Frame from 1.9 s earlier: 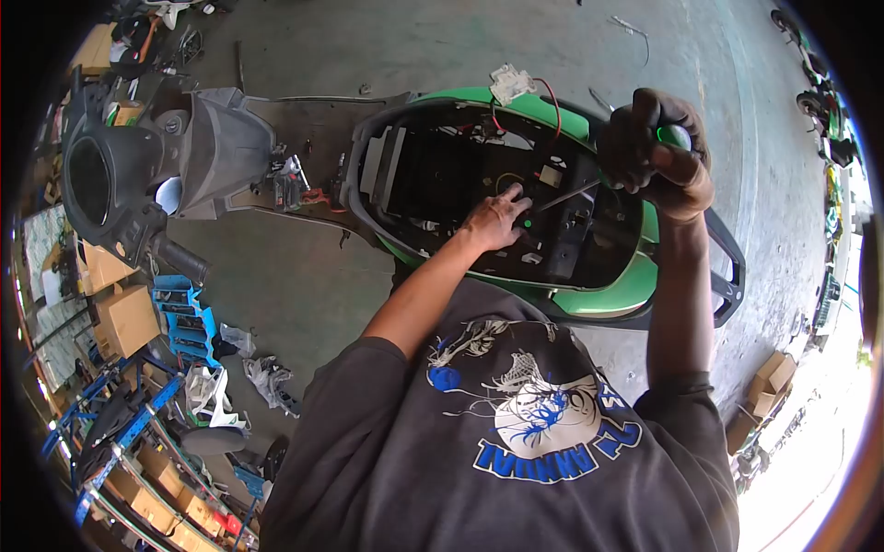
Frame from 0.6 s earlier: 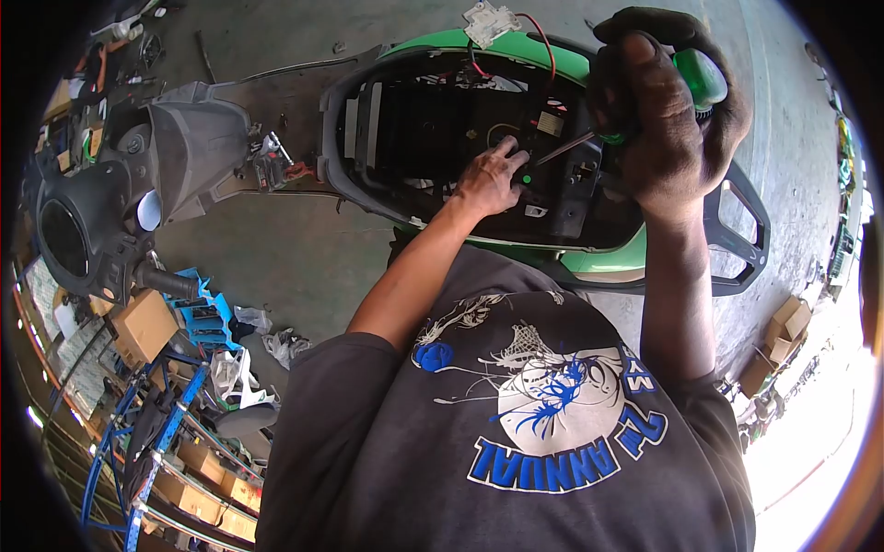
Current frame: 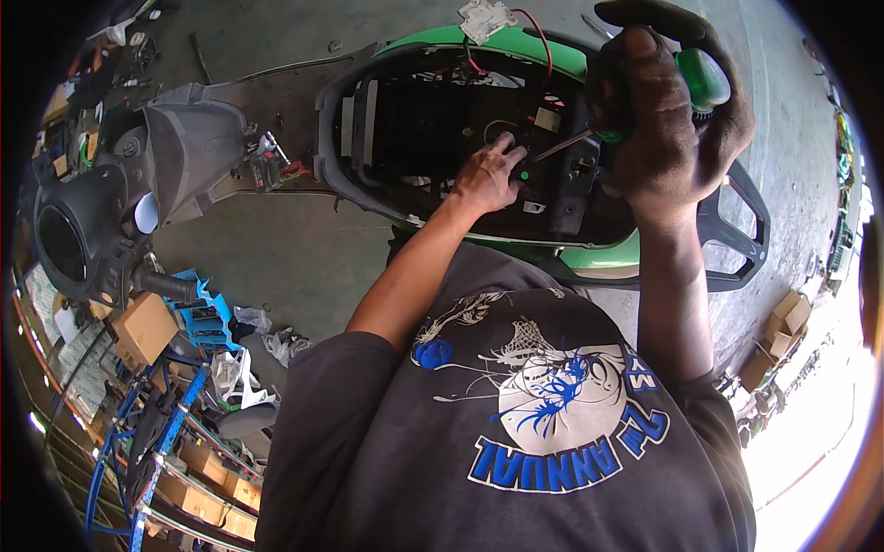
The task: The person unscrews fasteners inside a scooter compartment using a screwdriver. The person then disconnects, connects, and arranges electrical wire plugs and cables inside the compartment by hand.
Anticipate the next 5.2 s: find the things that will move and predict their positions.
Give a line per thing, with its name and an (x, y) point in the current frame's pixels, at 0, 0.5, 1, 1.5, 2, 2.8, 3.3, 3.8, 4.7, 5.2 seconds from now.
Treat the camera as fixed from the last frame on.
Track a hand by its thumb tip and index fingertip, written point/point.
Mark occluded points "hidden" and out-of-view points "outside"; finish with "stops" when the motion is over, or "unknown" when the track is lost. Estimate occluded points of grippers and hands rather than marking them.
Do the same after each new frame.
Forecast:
green-handled screwdriver: (612, 126) (613, 121) (661, 109) (383, 180) (356, 154) stops
white plug on black cable: hidden hidden hidden hidden hidden (516, 134) (531, 135) (539, 127) stops
black electronic module box: hidden hidden hidden hidden (557, 181) (544, 171) (543, 164) (544, 159) (550, 157) (553, 155)
left hand: (515, 186)/(522, 151) (514, 185)/(522, 150) (527, 180)/(529, 132) (372, 193)/(368, 193) (467, 143)/(460, 122) (513, 138)/(513, 127) (525, 137)/(527, 129) (529, 129)/(534, 122) (536, 130)/(544, 126) (538, 131)/(541, 124)
right hand: (639, 33)/(619, 18) (658, 23)/outside unknown

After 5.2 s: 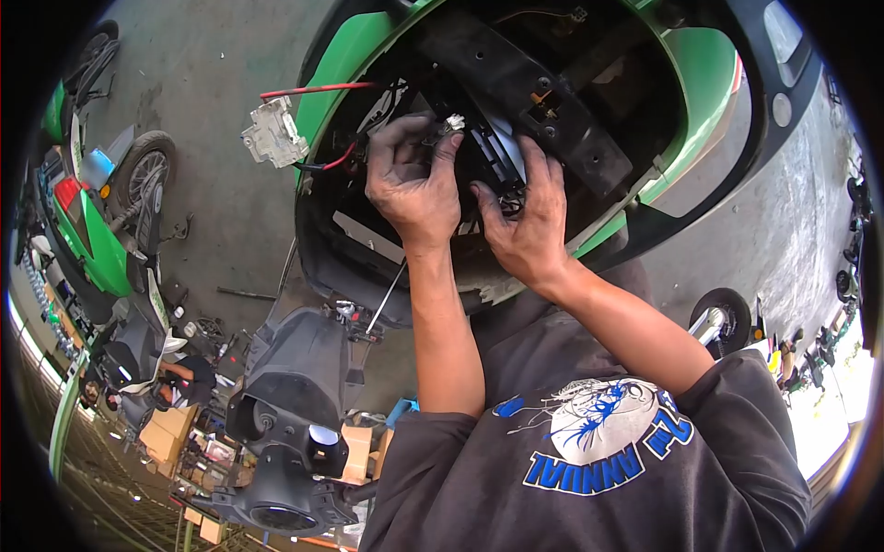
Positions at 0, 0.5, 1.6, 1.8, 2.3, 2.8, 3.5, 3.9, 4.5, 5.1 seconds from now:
white plug on black cable: (454, 124) (459, 121) (469, 118) (468, 119) (460, 121) (453, 125) (450, 127) (449, 129) (436, 129) (436, 131)
black electronic module box: (495, 152) (500, 146) (511, 151) (512, 151) (503, 150) (492, 156) (492, 153) (493, 147) (472, 136) (471, 137)
left hand: (454, 133)/(444, 128) (452, 130)/(455, 126) (454, 147)/(446, 131) (455, 146)/(443, 128) (452, 151)/(438, 138) (450, 156)/(433, 142) (445, 151)/(437, 137) (437, 152)/(427, 142) (426, 148)/(416, 136) (426, 143)/(419, 138)
right hand: (484, 190)/(520, 132) (485, 187)/(519, 137) (491, 179)/(512, 148) (487, 181)/(510, 147) (485, 184)/(515, 143) (480, 189)/(518, 138) (482, 188)/(511, 137) (485, 187)/(508, 136) (482, 186)/(499, 133) (480, 188)/(493, 135)

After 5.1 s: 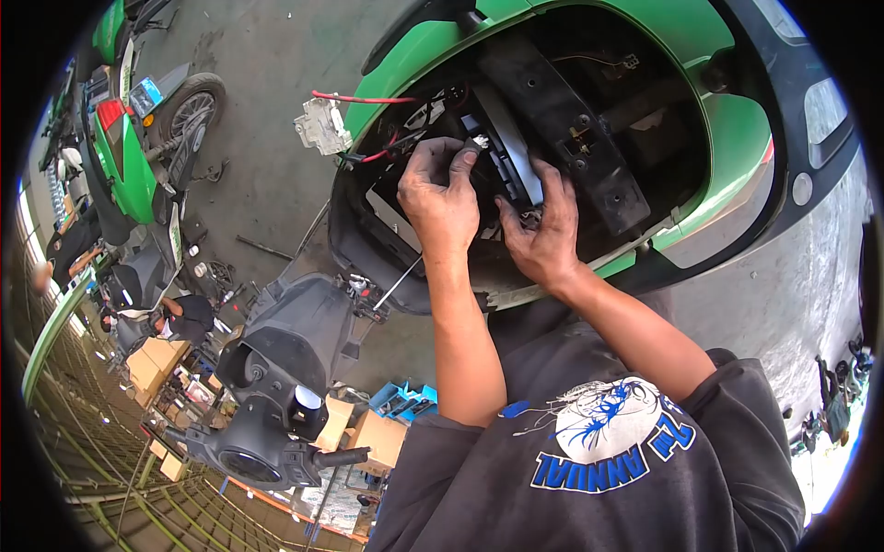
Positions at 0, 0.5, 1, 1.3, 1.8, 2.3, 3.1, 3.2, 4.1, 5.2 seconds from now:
black electronic module box: (508, 156) (506, 152) (511, 160) (511, 158) (508, 161) (518, 159) (518, 152) (516, 144) (517, 161) (522, 134)
left hand: (468, 151)/(463, 145) (463, 146)/(466, 141) (480, 160)/(464, 139) (479, 153)/(471, 137) (478, 150)/(466, 135) (488, 177)/(475, 169) (524, 199)/(494, 177) (535, 200)/(502, 177) (504, 211)/(511, 196) (507, 207)/(515, 185)
right hand: (507, 202)/(530, 157) (509, 205)/(531, 157) (507, 202)/(539, 157) (510, 203)/(536, 159) (509, 203)/(533, 158) (513, 191)/(549, 155) (509, 180)/(537, 145) (510, 176)/(539, 139) (512, 199)/(539, 162) (490, 109)/(512, 73)

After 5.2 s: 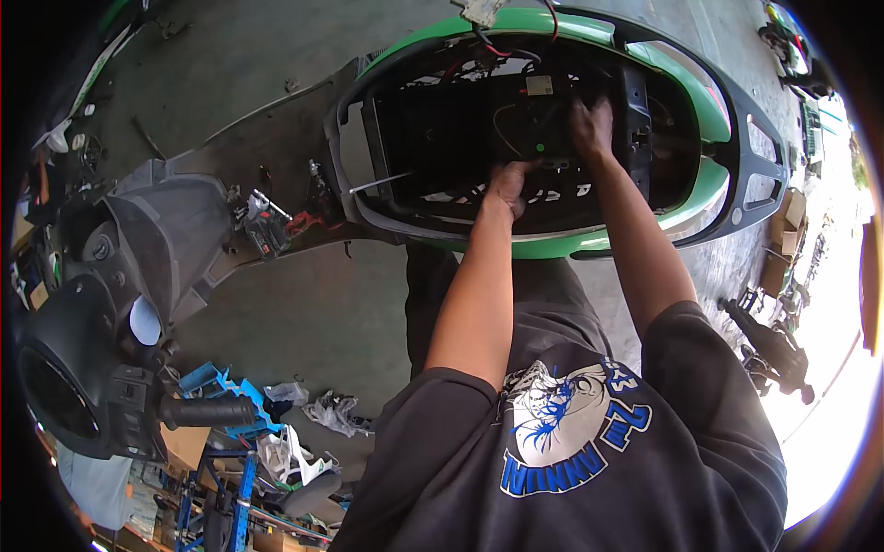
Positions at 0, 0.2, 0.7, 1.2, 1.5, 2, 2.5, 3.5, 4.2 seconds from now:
left hand: (542, 159)/(543, 152) (541, 159)/(541, 149) (544, 159)/(542, 151) (540, 160)/(538, 156) (548, 158)/(542, 152) (546, 160)/(544, 150) (547, 161)/(542, 148) (542, 164)/(538, 151) (526, 166)/(527, 162)
right hand: (574, 92)/(593, 85) (568, 94)/(591, 92) (568, 108)/(590, 92) (568, 108)/(576, 116) (600, 110)/(592, 98) (588, 94)/(585, 95) (587, 99)/(582, 101) (586, 109)/(575, 107) (517, 120)/(514, 122)

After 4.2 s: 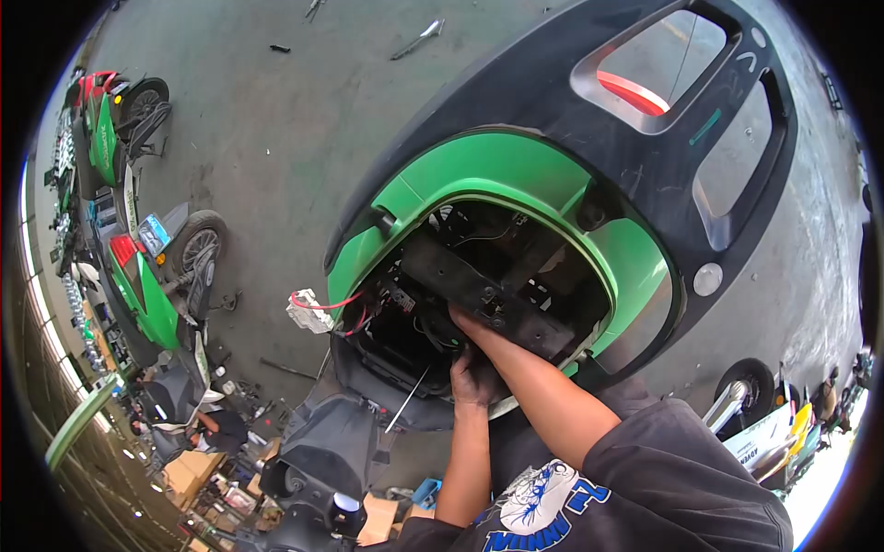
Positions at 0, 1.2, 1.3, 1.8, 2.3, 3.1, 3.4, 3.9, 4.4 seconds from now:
left hand: (469, 345)/(476, 327) (460, 337)/(454, 318) (458, 339)/(454, 318) (459, 337)/(451, 315) (459, 340)/(443, 320) (467, 335)/(457, 314) (472, 331)/(466, 309) (467, 329)/(468, 306) (422, 344)/(406, 323)
right hand: (442, 299)/(448, 290) (446, 283)/(445, 263) (445, 287)/(442, 266) (450, 293)/(448, 283) (449, 302)/(466, 289) (444, 304)/(458, 289) (445, 309)/(451, 295) (447, 317)/(458, 298) (449, 247)/(444, 201)

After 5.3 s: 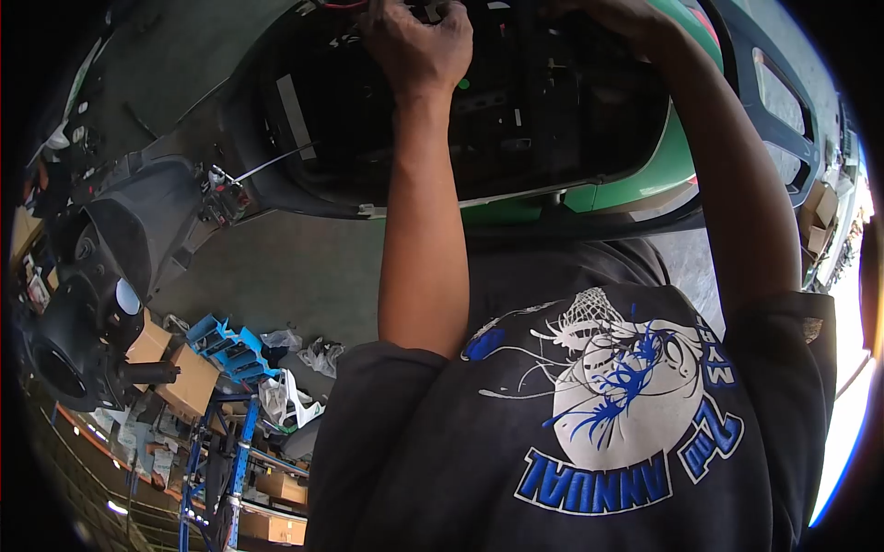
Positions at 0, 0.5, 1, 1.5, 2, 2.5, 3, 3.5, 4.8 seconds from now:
left hand: (443, 1)/outside outside outside (531, 1)/outside (554, 5)/outside outside (580, 12)/outside outside (533, 15)/outside
right hand: (560, 13)/(548, 17) outside outside (589, 12)/outside (585, 21)/(585, 13) (607, 33)/(592, 12) (603, 54)/(612, 30) (561, 48)/(593, 14) outside/(565, 25)

